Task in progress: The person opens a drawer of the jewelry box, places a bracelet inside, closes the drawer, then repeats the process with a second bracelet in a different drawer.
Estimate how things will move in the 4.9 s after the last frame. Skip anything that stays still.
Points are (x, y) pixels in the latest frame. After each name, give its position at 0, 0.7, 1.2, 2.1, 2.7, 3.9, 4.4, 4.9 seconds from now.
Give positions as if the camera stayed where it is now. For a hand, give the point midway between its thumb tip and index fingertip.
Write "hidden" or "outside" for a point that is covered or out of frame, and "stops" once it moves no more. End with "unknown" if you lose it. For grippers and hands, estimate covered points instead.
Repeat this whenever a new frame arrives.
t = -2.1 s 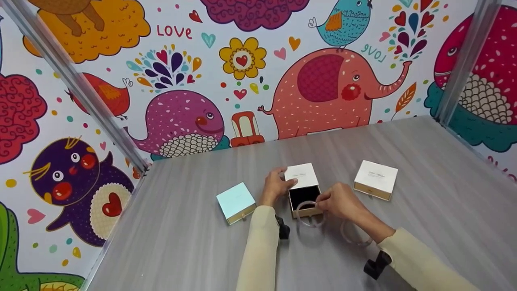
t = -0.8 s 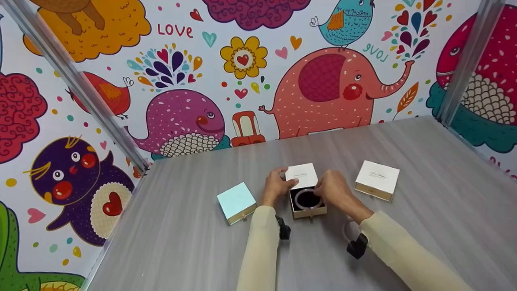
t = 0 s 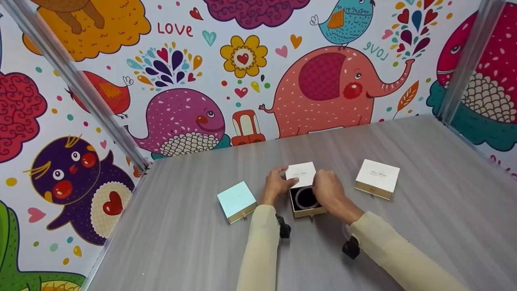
right hand: (317, 191) (316, 188) (317, 190) (305, 192) (306, 207) (308, 222) stops

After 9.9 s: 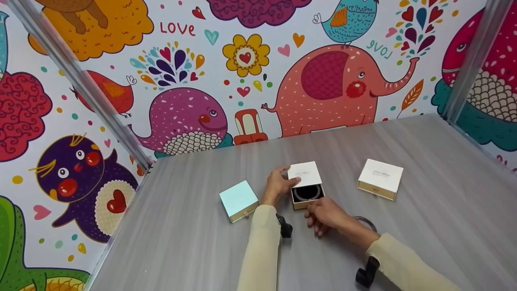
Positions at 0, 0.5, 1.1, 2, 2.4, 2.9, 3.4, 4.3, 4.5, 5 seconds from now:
right hand: (308, 217) (307, 217) (307, 214) (305, 213) (305, 212) (305, 211) (304, 209) stops

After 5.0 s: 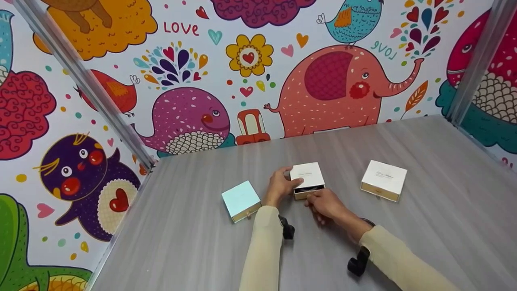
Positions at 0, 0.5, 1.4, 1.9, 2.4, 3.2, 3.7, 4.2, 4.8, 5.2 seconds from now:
left hand: (297, 176) (297, 177) (297, 177) (297, 177) (297, 177) (299, 184) (301, 177) (325, 182) (361, 195) (368, 201)
right hand: (307, 206) (307, 205) (307, 204) (308, 203) (307, 204) (312, 203) (340, 181) (372, 163) (390, 166) (393, 168)

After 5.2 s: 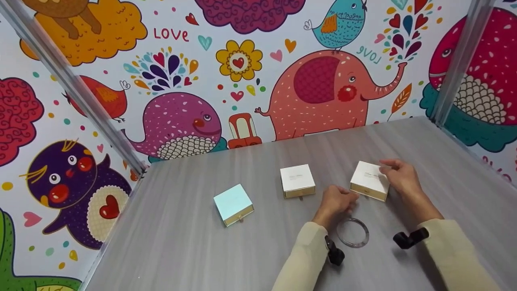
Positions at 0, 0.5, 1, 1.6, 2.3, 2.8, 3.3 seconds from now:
left hand: (358, 201) (365, 200) (368, 199) (363, 202) stops

